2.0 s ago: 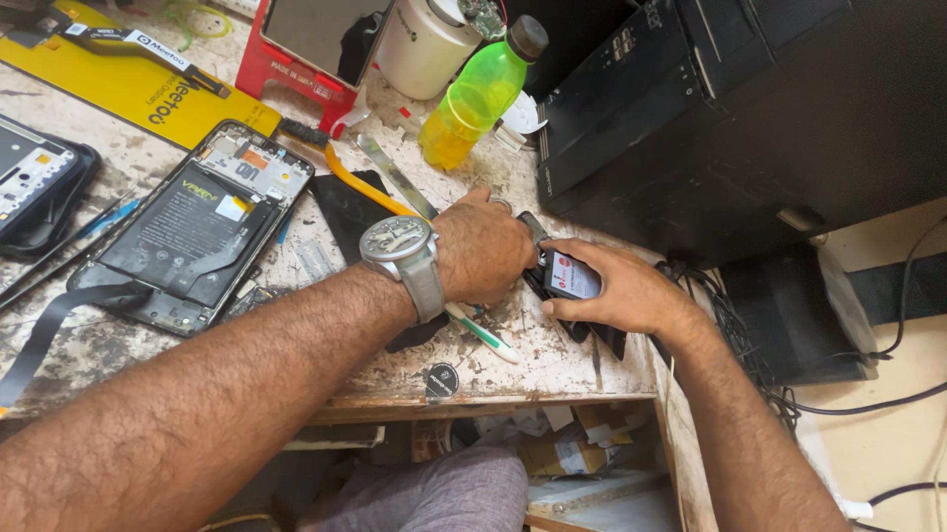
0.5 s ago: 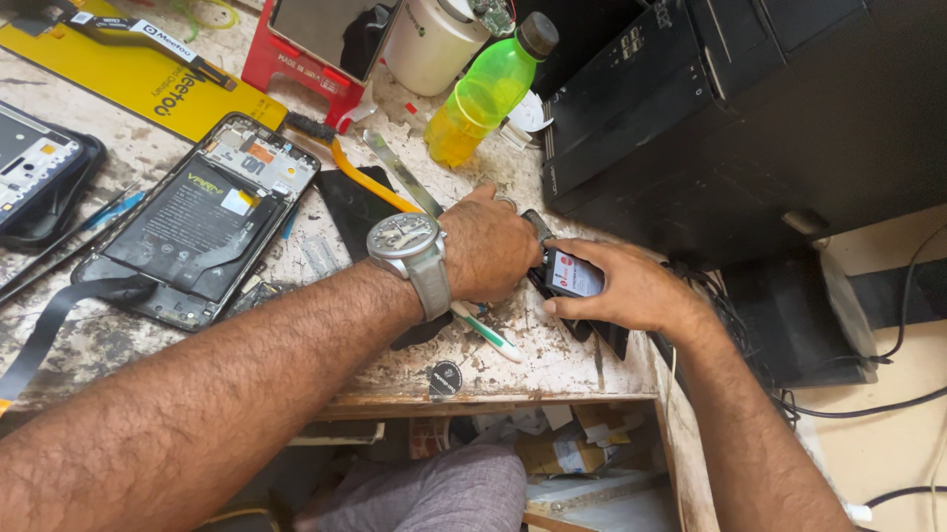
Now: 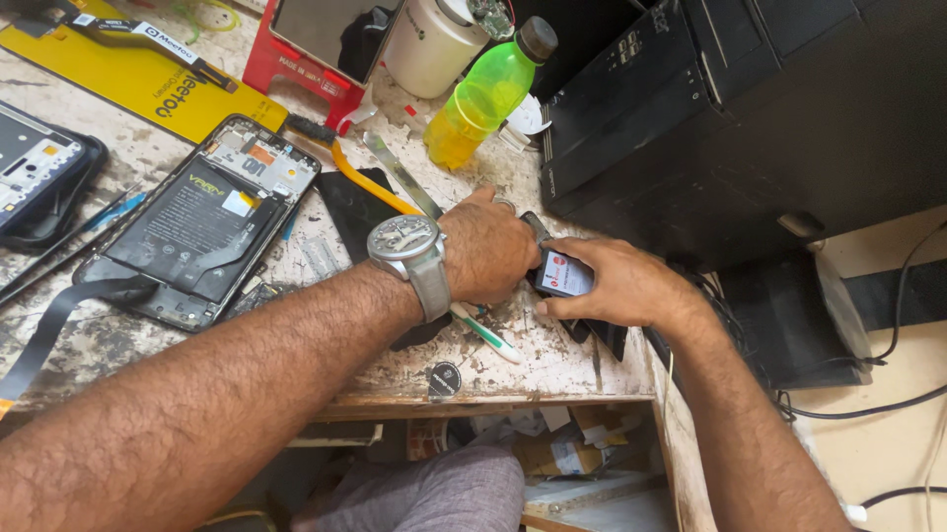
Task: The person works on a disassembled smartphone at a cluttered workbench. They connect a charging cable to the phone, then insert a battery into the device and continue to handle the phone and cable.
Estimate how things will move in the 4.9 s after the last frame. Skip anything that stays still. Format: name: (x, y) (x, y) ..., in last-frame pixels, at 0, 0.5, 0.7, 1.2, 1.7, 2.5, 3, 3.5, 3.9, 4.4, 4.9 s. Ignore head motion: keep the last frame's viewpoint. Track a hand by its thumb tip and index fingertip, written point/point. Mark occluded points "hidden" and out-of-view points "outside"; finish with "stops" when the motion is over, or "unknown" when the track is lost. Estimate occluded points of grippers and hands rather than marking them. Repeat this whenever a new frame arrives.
white charging cable: (666, 406) (666, 406) (666, 406) (666, 406) (666, 406) (666, 406) (666, 406) (666, 406) (678, 475) stops
left hand: (503, 281)/(514, 274) (503, 279)/(508, 270) (506, 273)/(520, 261) (509, 277)/(509, 251) (507, 275)/(509, 260) (517, 291)/(562, 232) (524, 290)/(559, 242) (526, 297)/(566, 251) (528, 296)/(564, 249) (525, 297)/(573, 243) (528, 294)/(565, 252)
right hand: (544, 317)/(553, 247) (553, 293)/(570, 239) (549, 279)/(579, 238) (547, 282)/(576, 241) (546, 280)/(565, 239) (540, 295)/(562, 242) (709, 338)/(746, 299) (710, 405)/(722, 389) (664, 335)/(669, 334) stops

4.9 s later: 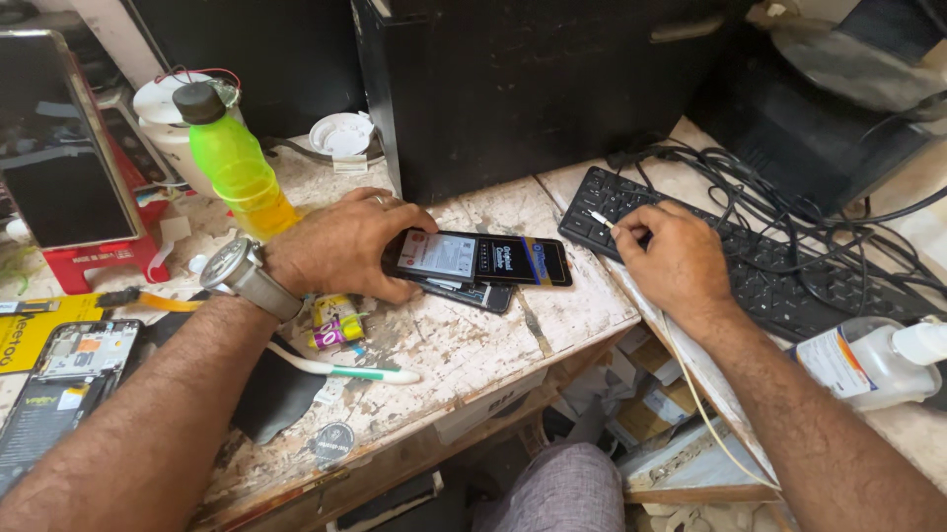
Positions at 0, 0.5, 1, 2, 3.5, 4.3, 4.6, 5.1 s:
white charging cable: (684, 369) (690, 402) (676, 436) (671, 425) (668, 414) (664, 408) stops
right hand: (618, 233)/(626, 232) (597, 270)/(597, 267) (552, 304)/(563, 297) (547, 297)/(552, 294) stops

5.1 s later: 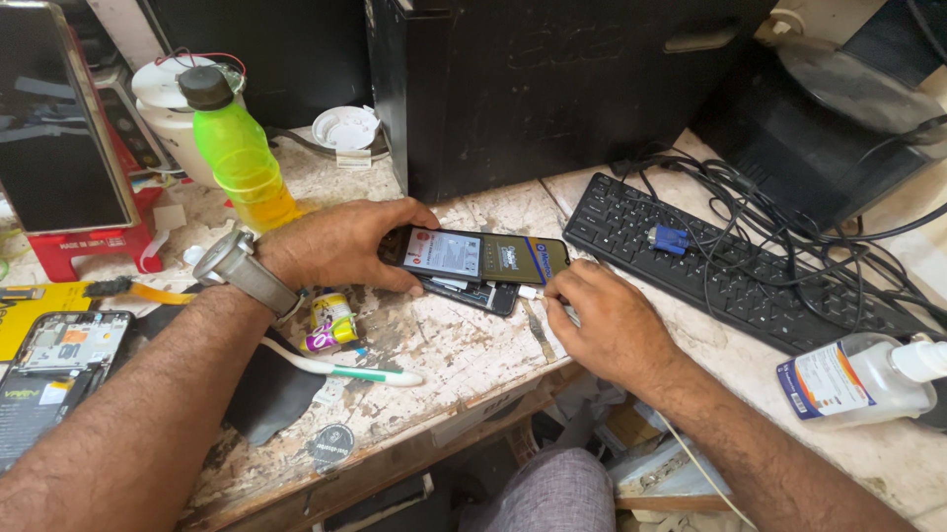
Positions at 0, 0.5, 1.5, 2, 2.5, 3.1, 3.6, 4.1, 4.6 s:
white charging cable: (663, 417) (662, 417) (642, 395) (640, 393) (637, 395) (630, 384) stops
right hand: (550, 304)/(554, 297) (550, 303)/(552, 296) (544, 306)/(552, 297) (545, 308)/(553, 302) (541, 310)/(560, 303) (584, 250)/(585, 253) (571, 276)/(574, 251) (580, 268)/(576, 255) (583, 266)/(581, 261)

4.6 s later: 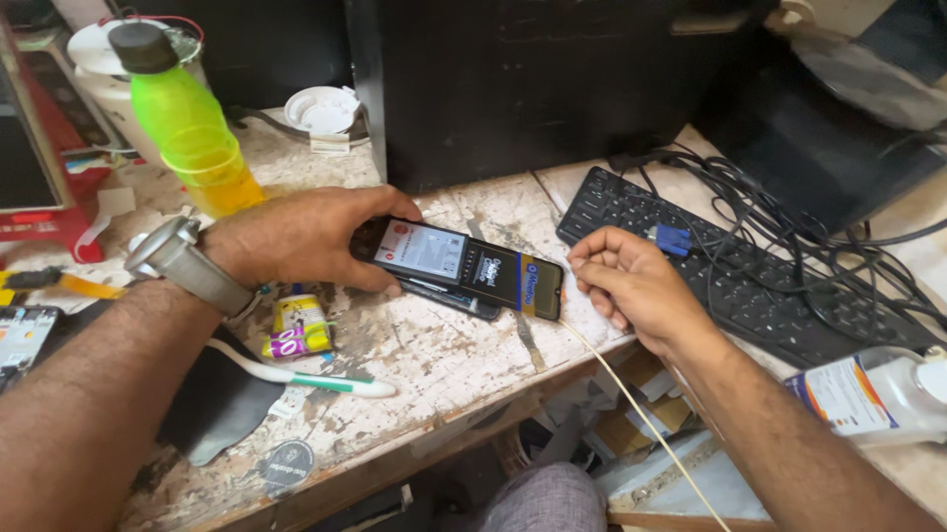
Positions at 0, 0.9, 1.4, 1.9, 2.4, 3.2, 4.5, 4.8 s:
right hand: (578, 266)/(575, 261) (579, 270)/(576, 263) (580, 278)/(577, 270) (582, 282)/(576, 272) (581, 284)/(574, 273) stops

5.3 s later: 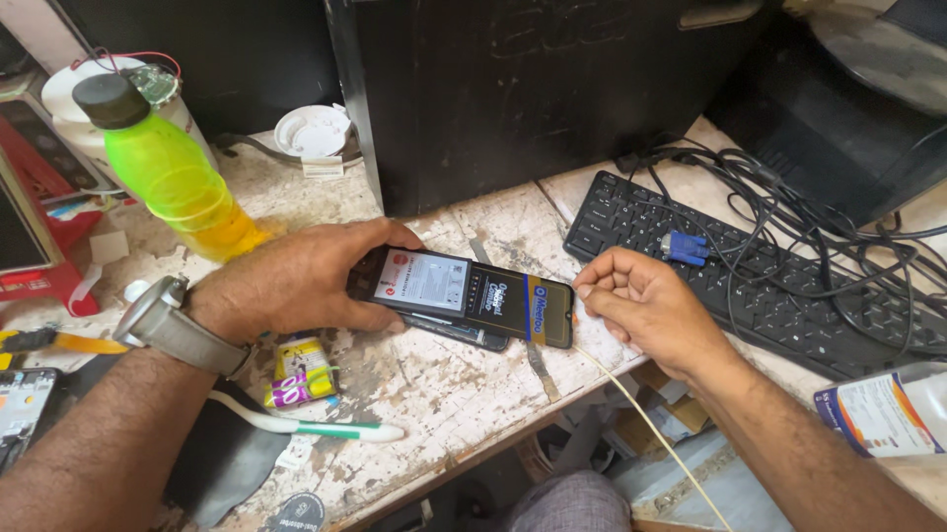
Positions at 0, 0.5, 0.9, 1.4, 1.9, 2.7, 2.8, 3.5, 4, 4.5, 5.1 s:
black phone display panel with label: (466, 291) (466, 292) (461, 294) (487, 293) (493, 289) (497, 291) (493, 292) (497, 291) (495, 276) stops
left hand: (398, 331)/(419, 244) (400, 331)/(417, 245) (397, 332)/(416, 245) (407, 330)/(422, 245) (386, 343)/(405, 253) (390, 353)/(410, 259) (390, 353)/(410, 258) (391, 364)/(413, 251) (36, 191)/outside outside outside
right hand: (582, 295)/(579, 290) (581, 296)/(578, 289) (580, 297)/(577, 290) (596, 304)/(590, 293) (602, 285)/(606, 277) (604, 288)/(607, 281) (600, 288)/(602, 278) (601, 288)/(598, 278) (589, 281)/(589, 274) stops

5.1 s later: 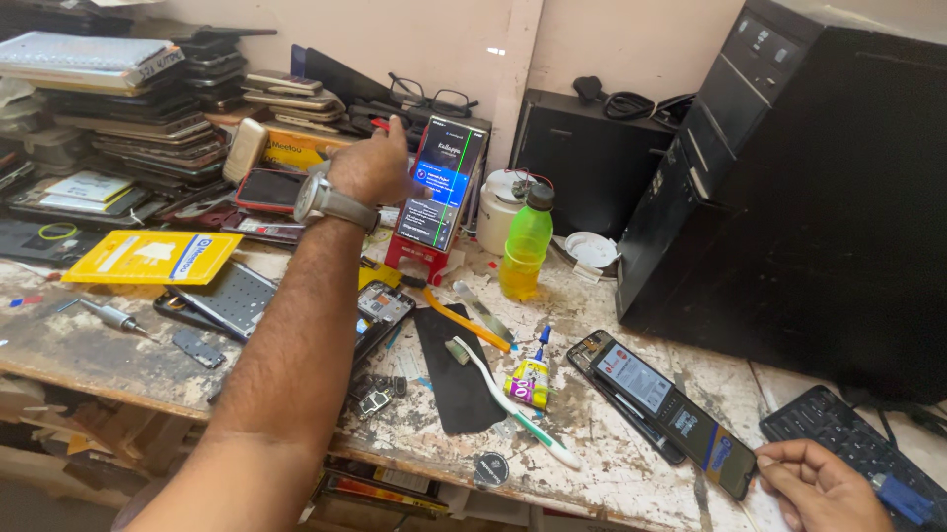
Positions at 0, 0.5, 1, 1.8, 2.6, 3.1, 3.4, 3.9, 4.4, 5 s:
left hand: (427, 205)/(389, 116) (403, 227)/(394, 139) (439, 187)/(393, 112) (448, 188)/(398, 102) (437, 207)/(400, 106) (422, 208)/(402, 117) (435, 200)/(395, 116) (396, 230)/(390, 157) (426, 225)/(394, 148) (414, 215)/(380, 117)

